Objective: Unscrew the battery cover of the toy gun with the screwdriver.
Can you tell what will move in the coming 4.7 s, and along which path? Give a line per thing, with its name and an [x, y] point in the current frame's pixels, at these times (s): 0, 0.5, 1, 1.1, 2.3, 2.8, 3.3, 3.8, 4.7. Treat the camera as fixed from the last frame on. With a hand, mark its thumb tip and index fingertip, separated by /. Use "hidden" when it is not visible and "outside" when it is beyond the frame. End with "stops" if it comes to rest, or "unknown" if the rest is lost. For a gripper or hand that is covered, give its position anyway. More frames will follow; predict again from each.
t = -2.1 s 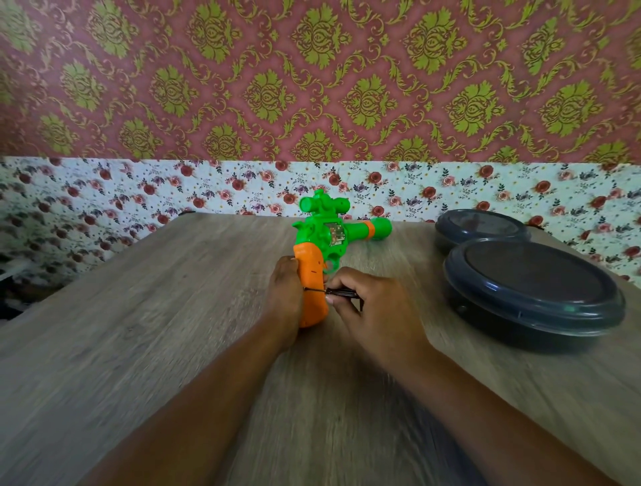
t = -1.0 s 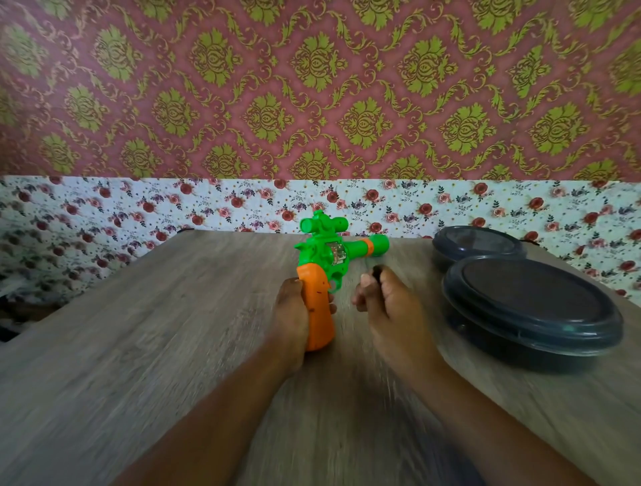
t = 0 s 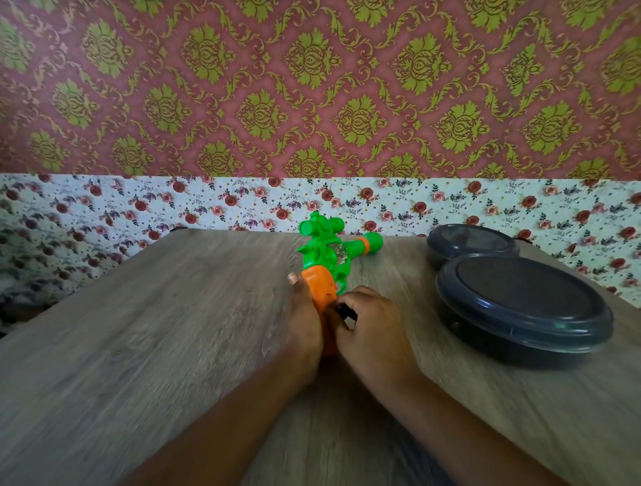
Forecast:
small black screwdriver: [344, 311] [344, 312] [350, 302] [360, 288] [348, 312] [347, 313] [336, 316] [341, 309] [350, 295]
left hand: [291, 272]/[334, 282] [297, 263]/[320, 283] [290, 263]/[326, 285] [292, 271]/[325, 278] [301, 270]/[322, 280] [302, 266]/[327, 281] [301, 272]/[336, 290] [306, 272]/[337, 300] [290, 266]/[325, 279]
right hand: [329, 309]/[329, 310] [329, 309]/[331, 311] [331, 298]/[330, 306] [340, 282]/[335, 293] [328, 309]/[327, 308] [325, 304]/[327, 302] [334, 308]/[332, 305] [332, 342]/[331, 329] [346, 274]/[345, 296]

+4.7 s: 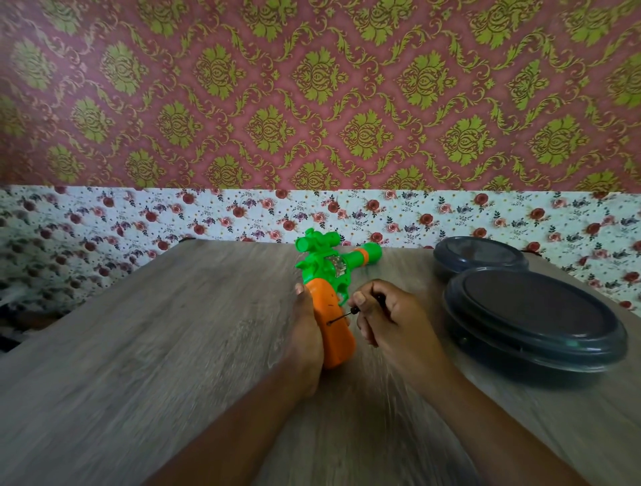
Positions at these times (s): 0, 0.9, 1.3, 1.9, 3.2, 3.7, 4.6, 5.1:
small black screwdriver: [357, 310] [362, 306] [359, 311] [356, 314] [360, 312] [357, 312] [376, 295] [347, 324]
left hand: [297, 279]/[331, 292] [298, 282]/[327, 290] [296, 282]/[335, 294] [299, 275]/[316, 290] [302, 278]/[325, 292] [304, 280]/[337, 293] [304, 284]/[331, 294] [310, 289]/[345, 303]
right hand: [353, 288]/[351, 310] [360, 303]/[359, 307] [343, 305]/[351, 311] [346, 304]/[354, 312] [339, 308]/[342, 314] [346, 305]/[347, 311] [361, 291]/[357, 303] [341, 329]/[332, 323]

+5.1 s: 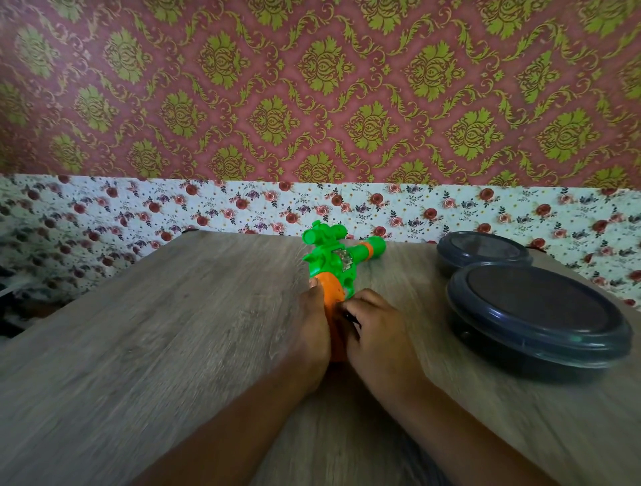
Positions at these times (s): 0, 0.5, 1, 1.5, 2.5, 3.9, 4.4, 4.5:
small black screwdriver: [349, 316] [353, 315] [355, 316] [362, 316] hidden [357, 318] [356, 314] [353, 313]
left hand: [312, 280]/[347, 295] [311, 279]/[335, 291] [314, 272]/[330, 288] [319, 275]/[334, 286] [324, 269]/[343, 295] [317, 266]/[336, 286] [329, 275]/[342, 291] [344, 279]/[343, 286]
right hand: [342, 321]/[334, 314] [340, 314]/[332, 305] [337, 311]/[335, 301] [338, 308]/[337, 302] [347, 309]/[341, 302] [343, 316]/[343, 315] [346, 312]/[349, 321] [348, 310]/[348, 313]

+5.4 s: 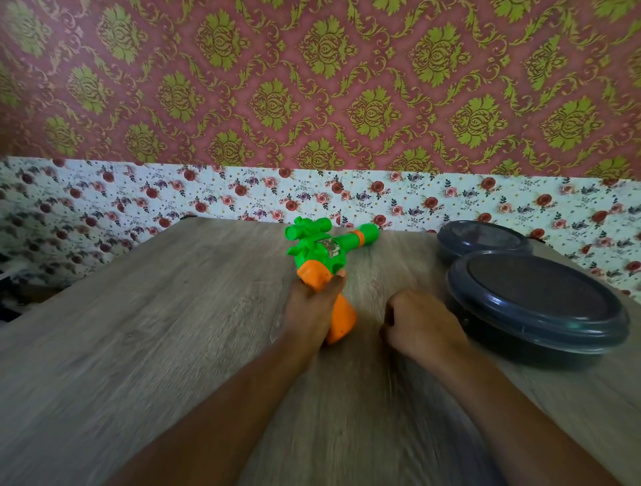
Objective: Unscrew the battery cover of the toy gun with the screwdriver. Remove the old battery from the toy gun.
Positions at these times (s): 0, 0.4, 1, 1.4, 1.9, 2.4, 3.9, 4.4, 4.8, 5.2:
small black screwdriver: [389, 316] [389, 319] [360, 312] [417, 293] [413, 301] [378, 263] [340, 254] [354, 260] [347, 272] [346, 248]
orange battery cover: [340, 314] [335, 315] [339, 307] [395, 283] [383, 313] [367, 309] stops
left hand: [341, 272]/[336, 282] [334, 295]/[327, 290] [315, 258]/[342, 272] [303, 255]/[325, 267] [307, 261]/[327, 269] [311, 267]/[323, 274] [315, 264]/[330, 265] [308, 265]/[324, 268] stops
right hand: [383, 325]/[385, 316] [387, 324]/[386, 315] [327, 316]/[344, 311] [386, 295]/[406, 297] [407, 312]/[401, 299] [365, 260]/[355, 263] [324, 254]/[342, 277] [341, 258]/[337, 259] [326, 269]/[331, 274] [329, 244]/[338, 257]

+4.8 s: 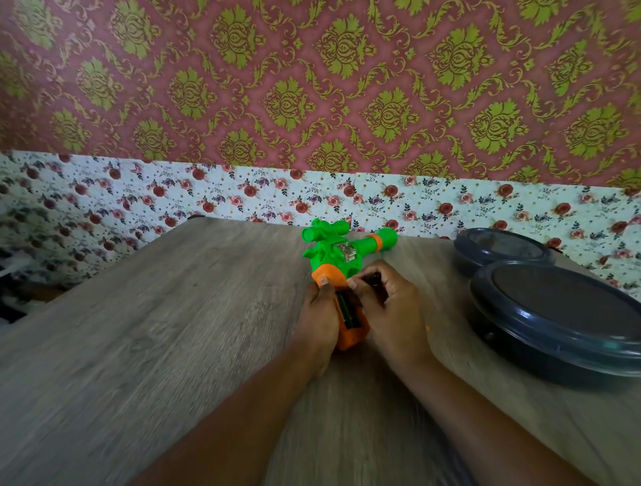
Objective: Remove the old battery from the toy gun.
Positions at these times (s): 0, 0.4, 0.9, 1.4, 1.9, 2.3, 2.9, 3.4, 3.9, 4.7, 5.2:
small black screwdriver: [370, 281] [367, 255] [361, 248] [416, 255] [384, 289] [445, 296] [439, 292] [371, 281] [373, 283] [412, 277] [399, 290]
AA battery: [351, 308] [353, 309] [351, 305] [350, 304] [364, 292] [438, 331] [426, 336] hidden hidden [427, 343] [427, 343]
AA battery: [344, 309] [347, 309] [344, 309] [343, 310] [341, 311] [340, 313] [338, 310] [340, 311] [347, 315] [357, 315] [377, 307]
left hand: [325, 274]/[340, 276] [327, 273]/[344, 277] [325, 269]/[345, 278] [349, 283]/[342, 286] [338, 268]/[343, 278] [324, 264]/[338, 280] [322, 265]/[335, 279] [322, 259]/[332, 272] [331, 260]/[347, 271] [345, 290]/[343, 283] [336, 277]/[344, 282]
right hand: [348, 277]/[352, 283] [348, 250]/[357, 264] [344, 241]/[354, 250] [402, 248]/[387, 261] [354, 290]/[355, 292] [419, 310]/[439, 308] [430, 292]/[436, 306] [368, 278]/[355, 277] [372, 276]/[360, 280] [412, 251]/[398, 268] [374, 299]/[373, 299]

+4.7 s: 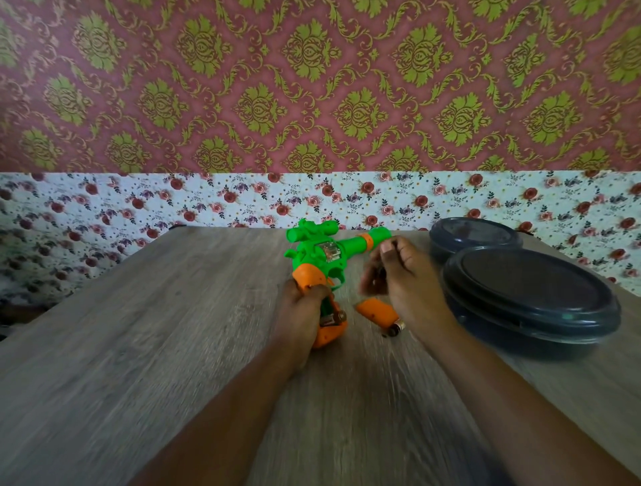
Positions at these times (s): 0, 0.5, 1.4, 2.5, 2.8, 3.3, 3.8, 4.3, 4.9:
small black screwdriver: [382, 269] [371, 282] hidden [343, 277] [342, 280] [346, 280] [337, 284] [348, 274] hidden
AA battery: [333, 309] [347, 299] [406, 330] hidden hidden hidden hidden [398, 336] [398, 336]
left hand: [324, 286]/[320, 280] [313, 275]/[322, 279] [309, 275]/[314, 277] [303, 272]/[320, 277] [307, 272]/[323, 278] [315, 272]/[318, 275] [303, 262]/[328, 277] [318, 275]/[324, 280] [328, 280]/[323, 280]
right hand: [381, 244]/[368, 261] [348, 292]/[348, 293] [408, 300]/[427, 317] [340, 277]/[331, 273] [334, 278]/[327, 278] [340, 275]/[337, 283] [333, 285]/[323, 280] [348, 269]/[337, 271] [369, 266]/[355, 273]

